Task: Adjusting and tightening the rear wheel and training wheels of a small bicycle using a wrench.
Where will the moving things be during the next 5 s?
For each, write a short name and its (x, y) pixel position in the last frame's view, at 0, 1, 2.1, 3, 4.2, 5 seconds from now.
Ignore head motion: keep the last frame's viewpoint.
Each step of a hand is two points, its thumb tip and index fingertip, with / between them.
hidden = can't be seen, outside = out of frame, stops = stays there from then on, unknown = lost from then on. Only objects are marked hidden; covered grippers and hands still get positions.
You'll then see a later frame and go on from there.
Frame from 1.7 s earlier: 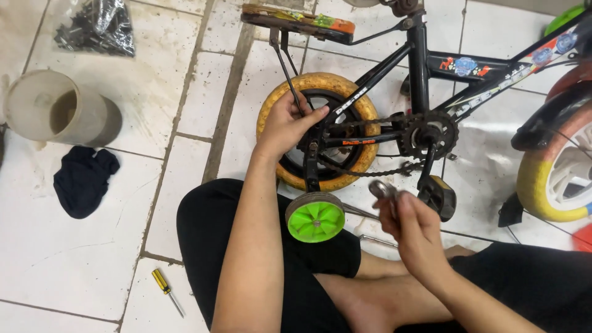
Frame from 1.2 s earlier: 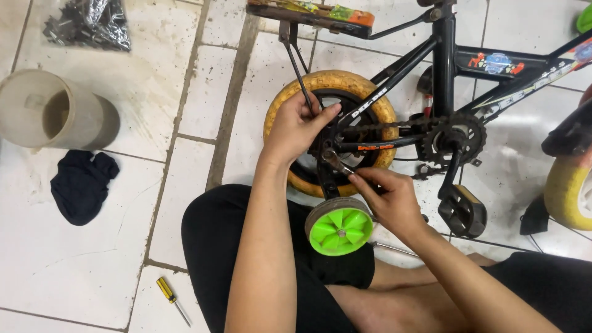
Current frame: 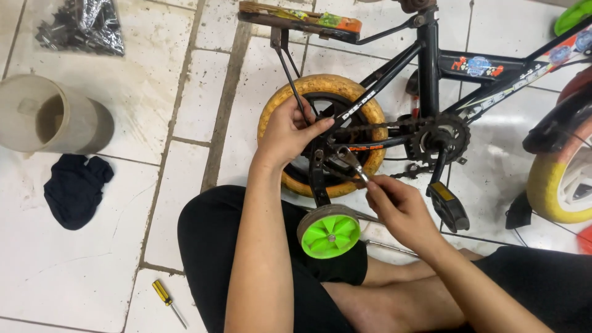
metal wrench: (364, 175) (352, 142) (359, 144) (358, 156) (356, 152) (353, 156)
small black child's bicycle: (430, 97) (422, 89) (420, 93) stops
right hand: (370, 187)/(360, 196) (357, 142)/(355, 138) (358, 149)/(367, 146) (354, 159)/(367, 164) (350, 159)/(371, 164) (347, 160)/(366, 171)

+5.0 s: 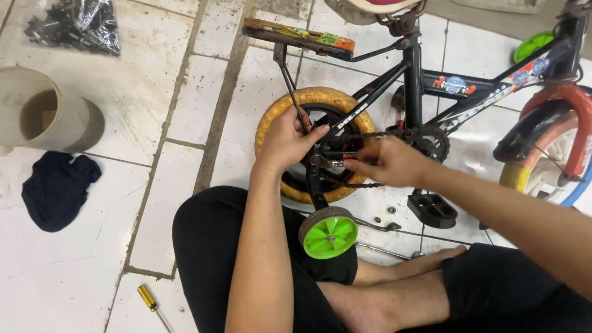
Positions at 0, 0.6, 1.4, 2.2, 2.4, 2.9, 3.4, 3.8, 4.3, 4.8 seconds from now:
metal wrench: (353, 164) (361, 156) (358, 166) (357, 156) (358, 148) (354, 146) (354, 172) (356, 154) (348, 171) (356, 156)
right hand: (348, 168)/(365, 179) (356, 162)/(382, 160) (354, 171)/(372, 179) (357, 161)/(372, 161) (353, 154)/(372, 151) (353, 154)/(368, 149) (347, 174)/(367, 190) (349, 157)/(377, 162) (346, 171)/(361, 188) (349, 159)/(378, 164)

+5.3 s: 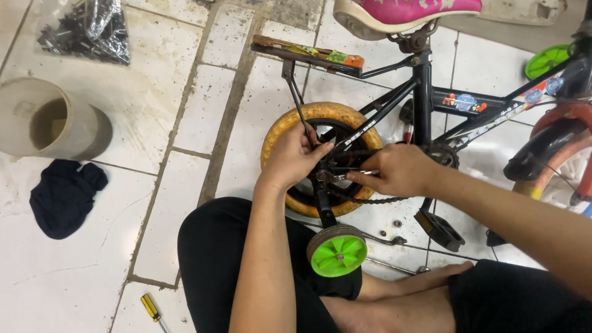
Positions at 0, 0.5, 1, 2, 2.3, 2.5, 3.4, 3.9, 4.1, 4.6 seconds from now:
metal wrench: (361, 174) (363, 178) (358, 165) (363, 169) (355, 159) (356, 162) (357, 163) (356, 185) (364, 178) (353, 161)
right hand: (353, 177)/(378, 185) (353, 184)/(367, 192) (349, 170)/(377, 174) (357, 171)/(387, 177) (347, 168)/(371, 163) (349, 173)/(371, 171) (350, 172)/(376, 170) (348, 185)/(365, 208) (360, 185)/(381, 194) (346, 169)/(374, 166)

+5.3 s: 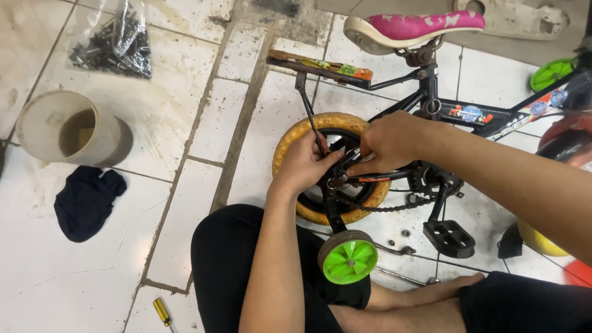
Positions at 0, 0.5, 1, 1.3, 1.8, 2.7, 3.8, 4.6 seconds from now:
metal wrench: (361, 163) (369, 174) (373, 179) (368, 169) (362, 184) (362, 165) (363, 175) (387, 182)
small black child's bicycle: (432, 120) (430, 129) (428, 127) (426, 124) (426, 127) (425, 126) (426, 130) (432, 136)
right hand: (353, 171)/(380, 165) (358, 181)/(385, 191) (367, 184)/(393, 191) (360, 175)/(387, 174) (358, 186)/(381, 204) (354, 174)/(379, 171) (355, 182)/(380, 179) (379, 187)/(399, 191)

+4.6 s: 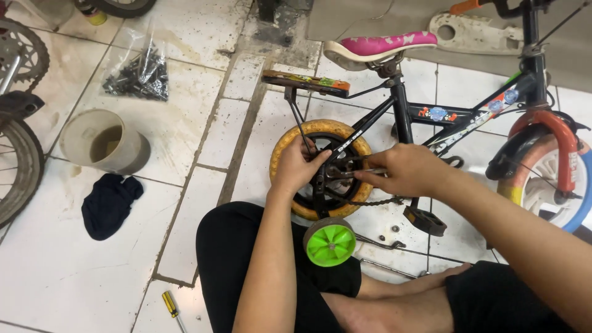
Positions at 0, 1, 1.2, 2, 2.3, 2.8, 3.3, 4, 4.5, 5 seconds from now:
metal wrench: (368, 172) (435, 205) (433, 207) (429, 216) (430, 215) (431, 229) (424, 224) (425, 227) (425, 229) (428, 233)
small black child's bicycle: (405, 131) (418, 138) stops
left hand: (326, 154)/(310, 150) (309, 180)/(311, 177) (314, 184)/(309, 181) (319, 184)/(310, 183) (324, 185)/(308, 184) (319, 181)/(312, 182) (310, 183)/(310, 182) (321, 179)/(311, 182) (309, 181)/(308, 179) (310, 178)/(307, 178)
right hand: (360, 175)/(380, 180) (454, 209)/(456, 227) (452, 210)/(455, 229) (445, 220)/(445, 234) (448, 222)/(448, 234) (451, 240)/(447, 246) (446, 237)/(443, 242) (445, 239)/(443, 243) stops

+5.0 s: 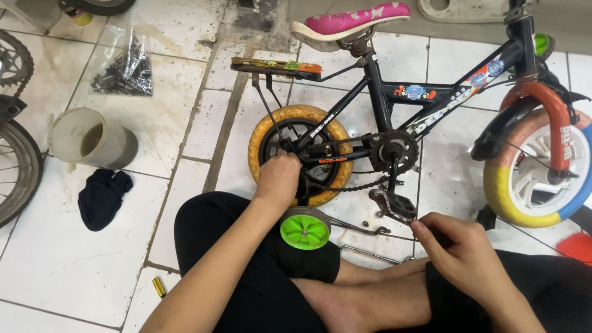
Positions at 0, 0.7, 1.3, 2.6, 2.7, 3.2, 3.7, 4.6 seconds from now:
left hand: (292, 167)/(290, 168) (296, 163)/(287, 170) (290, 168)/(288, 172) (297, 163)/(287, 171) (289, 168)/(288, 173) (303, 163)/(292, 170) (305, 163)/(297, 172) (308, 163)/(296, 166)
right hand: (417, 229)/(418, 235) (422, 230)/(421, 236) (421, 229)/(422, 236) (422, 230)/(423, 237) (420, 231)/(421, 237) (423, 229)/(425, 232) (421, 224)/(426, 230) (425, 236)/(429, 239)

